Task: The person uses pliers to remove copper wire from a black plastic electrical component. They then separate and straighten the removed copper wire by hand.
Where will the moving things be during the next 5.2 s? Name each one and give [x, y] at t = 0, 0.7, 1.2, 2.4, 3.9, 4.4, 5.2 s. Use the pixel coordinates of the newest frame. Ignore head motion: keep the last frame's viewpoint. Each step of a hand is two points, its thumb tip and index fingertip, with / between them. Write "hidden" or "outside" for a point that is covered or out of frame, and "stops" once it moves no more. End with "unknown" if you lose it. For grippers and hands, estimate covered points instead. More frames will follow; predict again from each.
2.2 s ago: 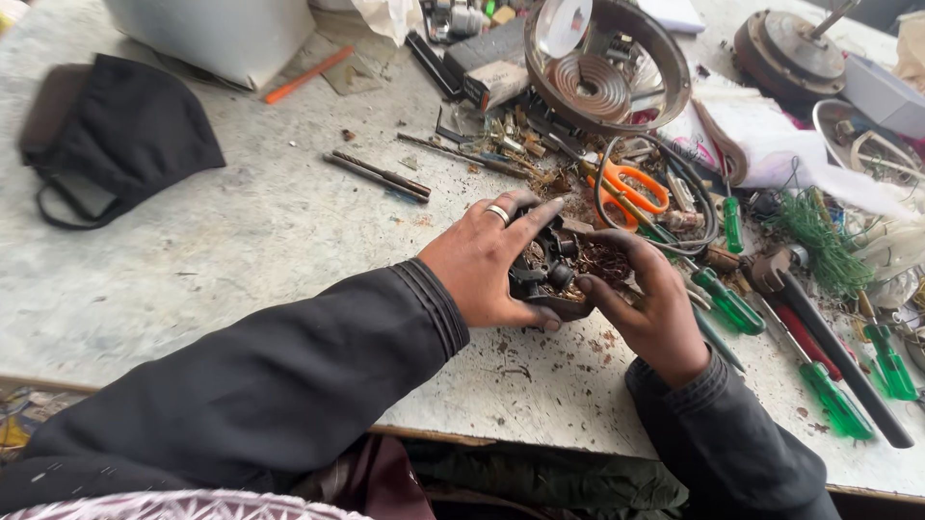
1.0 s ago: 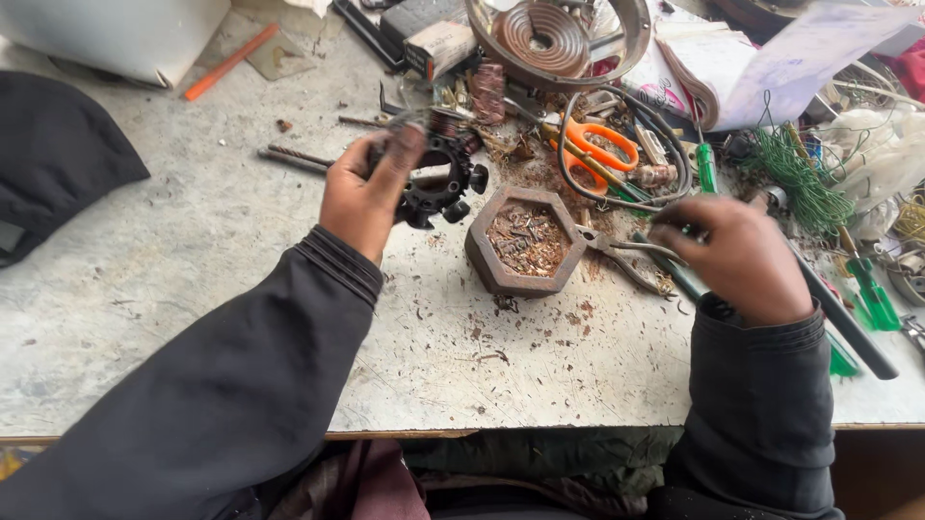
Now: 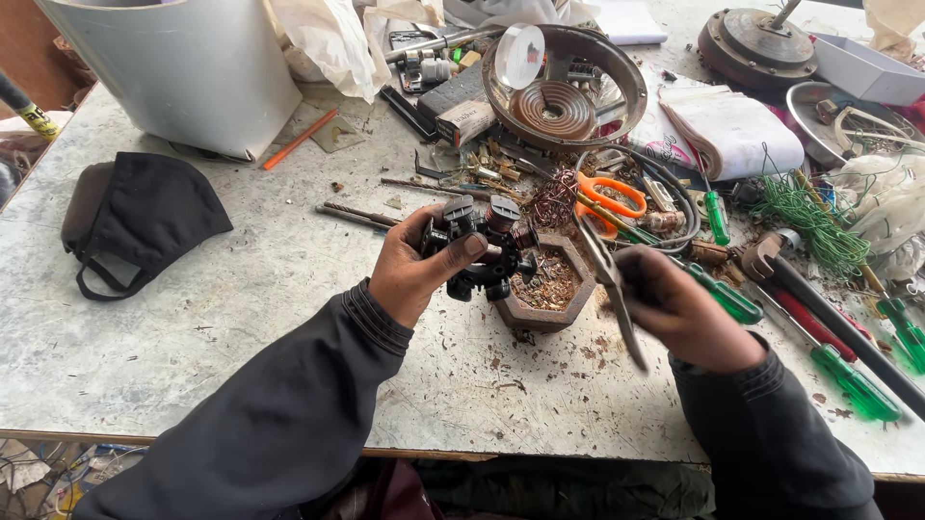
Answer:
black plastic stator ring: [483, 251] [490, 271] [493, 279] [473, 296] [457, 262] [379, 177] [345, 156]
metal long-nose pliers: [610, 282] [593, 296] [575, 303] [577, 313] [641, 251] [597, 274] [598, 321]
tangled copper wire bundle: [555, 201] [567, 222] [575, 242] [537, 276] [597, 226] [569, 239] [525, 227]
left hand: [475, 248]/[477, 221] [484, 248]/[486, 248] [492, 261]/[499, 247] [481, 340]/[486, 276] [460, 287]/[455, 245] [399, 177]/[361, 161] [373, 152]/[333, 142]
right hand: [614, 304]/[607, 275] [591, 328]/[574, 276] [586, 366]/[585, 277] [612, 322]/[579, 332] [657, 266]/[643, 246] [612, 297]/[605, 263] [622, 325]/[598, 313]

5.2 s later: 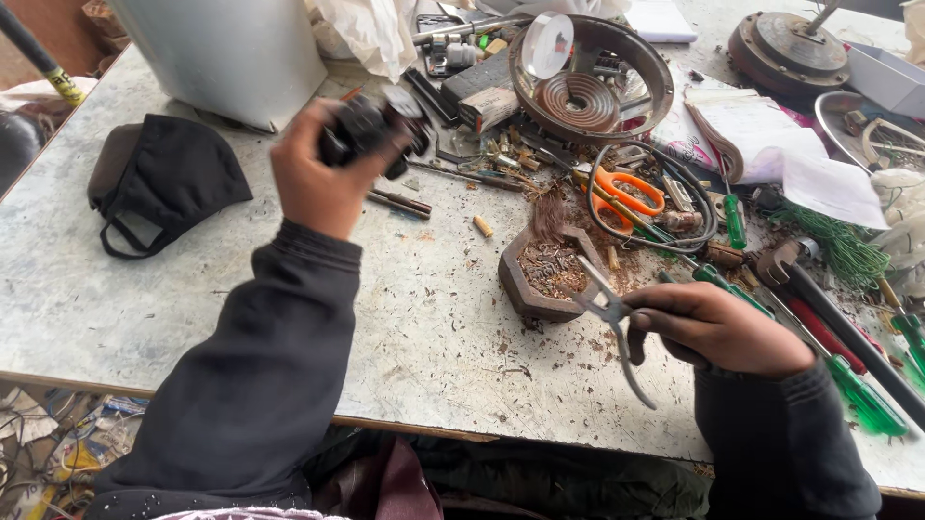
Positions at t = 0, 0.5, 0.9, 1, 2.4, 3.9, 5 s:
black plastic stator ring: [373, 133] [431, 170] [507, 246] [505, 244] [510, 264] [484, 228] [492, 236]
metal long-nose pliers: [614, 315] [686, 250] [708, 271] stops
tangled copper wire bundle: [548, 215] [558, 193] hidden hidden hidden [673, 227] [674, 223]
left hand: [401, 130]/[362, 118] [455, 181]/[420, 157] [512, 269]/[500, 224] [511, 266]/[499, 220] [525, 275]/[521, 238] [499, 231]/[490, 206] [513, 239]/[495, 212]
right hand: [638, 320]/[614, 308] [696, 243]/[717, 212] [558, 278]/[560, 239] [557, 275]/[556, 249] [583, 260]/[572, 226] [585, 282]/[573, 269] [576, 278]/[570, 262]

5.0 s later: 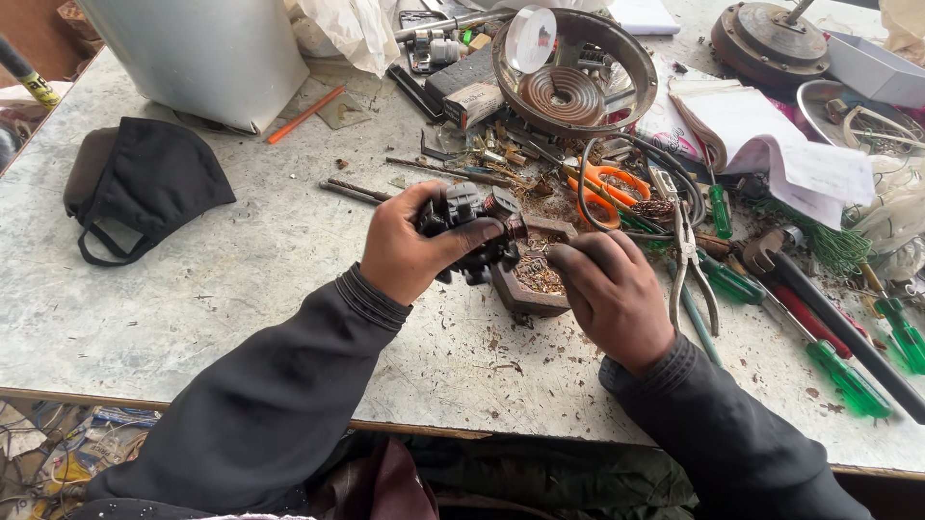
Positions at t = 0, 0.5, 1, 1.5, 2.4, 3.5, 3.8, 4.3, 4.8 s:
black plastic stator ring: [473, 231] [486, 256] [469, 233] [489, 276] [448, 216] [422, 192] [413, 187] [461, 213] [470, 230]
metal long-nose pliers: [688, 260] [688, 260] [688, 260] hidden hidden [611, 238] [728, 177] [554, 252] [537, 262]
tangled copper wire bundle: [653, 214] [652, 206] [650, 197] [650, 213] hidden hidden hidden [597, 175] [597, 175]
left hand: [493, 234]/[474, 207] [501, 263]/[491, 232] [487, 231]/[476, 209] [509, 284]/[486, 247] [474, 218]/[446, 194] [406, 161]/[414, 176] [391, 152]/[404, 163] [445, 196]/[450, 196] [470, 210]/[471, 211]
right hand: [559, 272]/[552, 255] [577, 237]/[581, 202] [559, 264]/[548, 248] [585, 261]/[578, 249] [585, 266]/[592, 222] [639, 249]/[634, 227] [744, 200]/[743, 194] [581, 258]/[578, 240] [538, 304]/[561, 238]

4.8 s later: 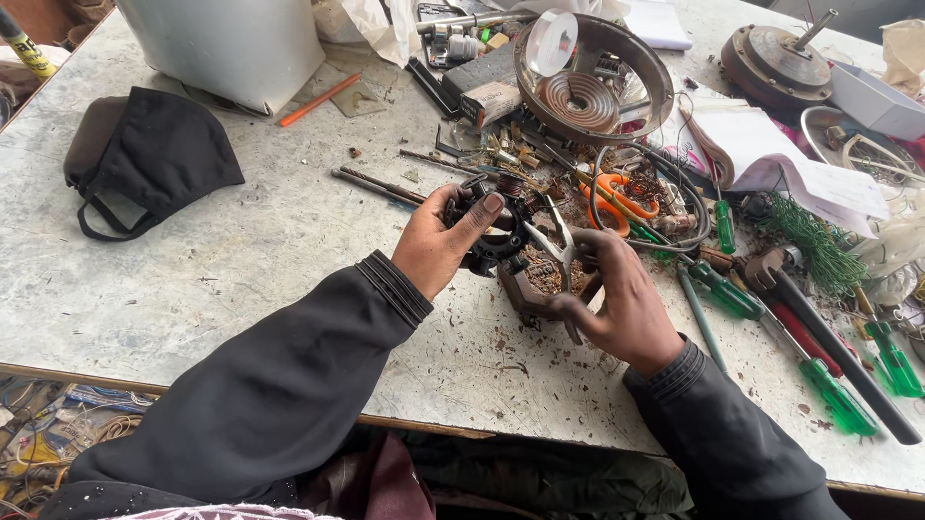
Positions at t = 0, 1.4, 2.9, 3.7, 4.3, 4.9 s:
black plastic stator ring: [488, 225] [509, 236] [521, 267] [523, 275] [516, 276] [496, 236]
metal long-nose pliers: [564, 260] [604, 235] [735, 323] stops
left hand: [492, 205]/[488, 206] [519, 253]/[504, 210] [528, 277]/[518, 243] [525, 287]/[517, 242] [525, 275]/[517, 255] [506, 241]/[493, 211]
right hand: [549, 303]/[577, 239] [610, 256]/[616, 229] [593, 250]/[583, 224] [632, 228]/[629, 210] [582, 266]/[579, 243] [603, 270]/[598, 252]

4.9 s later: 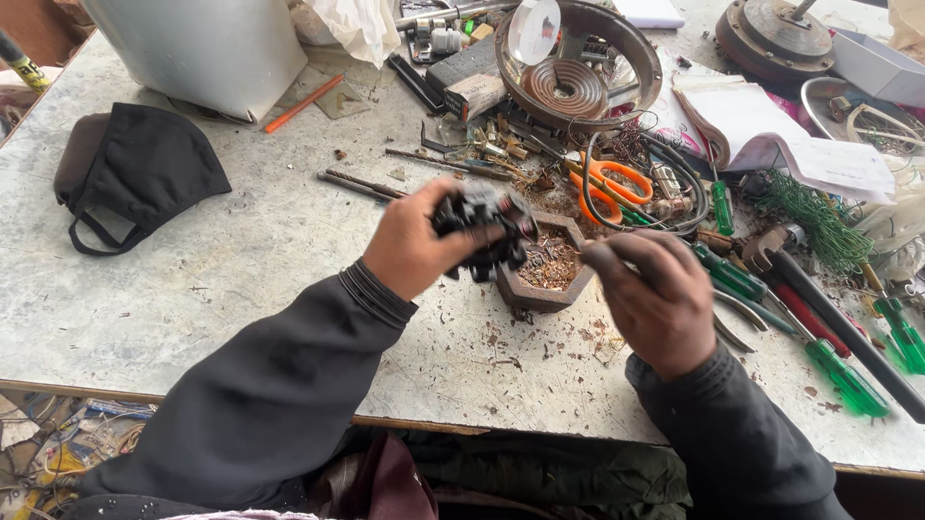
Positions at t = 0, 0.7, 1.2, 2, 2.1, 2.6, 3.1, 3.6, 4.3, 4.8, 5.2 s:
black plastic stator ring: [484, 231] [499, 255] [489, 235] [497, 259] [497, 261] [478, 217] [502, 283] [472, 208] [500, 259] [462, 202] [490, 244]
left hand: [493, 237]/[480, 206] [500, 239]/[501, 229] [494, 229]/[487, 218] [502, 259]/[500, 230] [504, 261]/[503, 226] [488, 218]/[476, 189] [507, 298]/[517, 248] [482, 211]/[458, 182] [509, 267]/[493, 226] [474, 200]/[458, 168] [499, 248]/[477, 205]
right hand: [593, 261]/[586, 244] [584, 243]/[580, 213] [557, 261]/[556, 241] [588, 234]/[588, 203] [575, 241]/[574, 207] [574, 262]/[562, 245] [589, 235]/[571, 223] [616, 240]/[597, 199] [593, 244]/[582, 239] [571, 260]/[559, 245] [626, 225]/[619, 213]

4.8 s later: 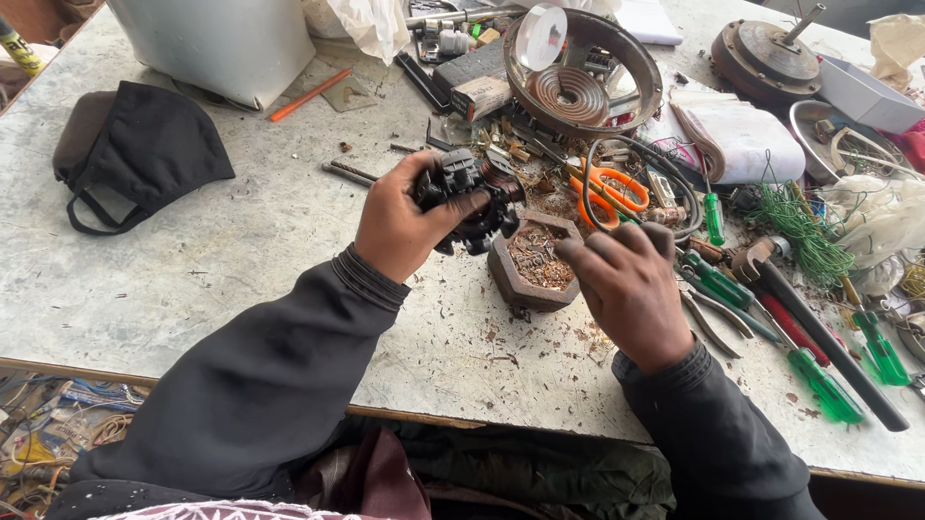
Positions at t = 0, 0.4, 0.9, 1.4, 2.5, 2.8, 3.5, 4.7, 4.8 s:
black plastic stator ring: [467, 201] [492, 244] [497, 261] [482, 224] [496, 264] [479, 218] [494, 261] stops
left hand: [479, 199]/[464, 169] [501, 247]/[480, 206] [507, 259]/[495, 237] [495, 227]/[483, 190] [506, 262]/[506, 234] [490, 219]/[481, 188] [506, 258]/[496, 238] [503, 252]/[490, 232] [507, 248]/[495, 233]
right hand: [569, 262]/[558, 247] [624, 228]/[618, 217] [572, 257]/[551, 233] [582, 258]/[568, 244] [566, 263]/[547, 231] [586, 258]/[569, 247] [594, 245]/[588, 213] [611, 236]/[602, 206] [594, 240]/[585, 209]

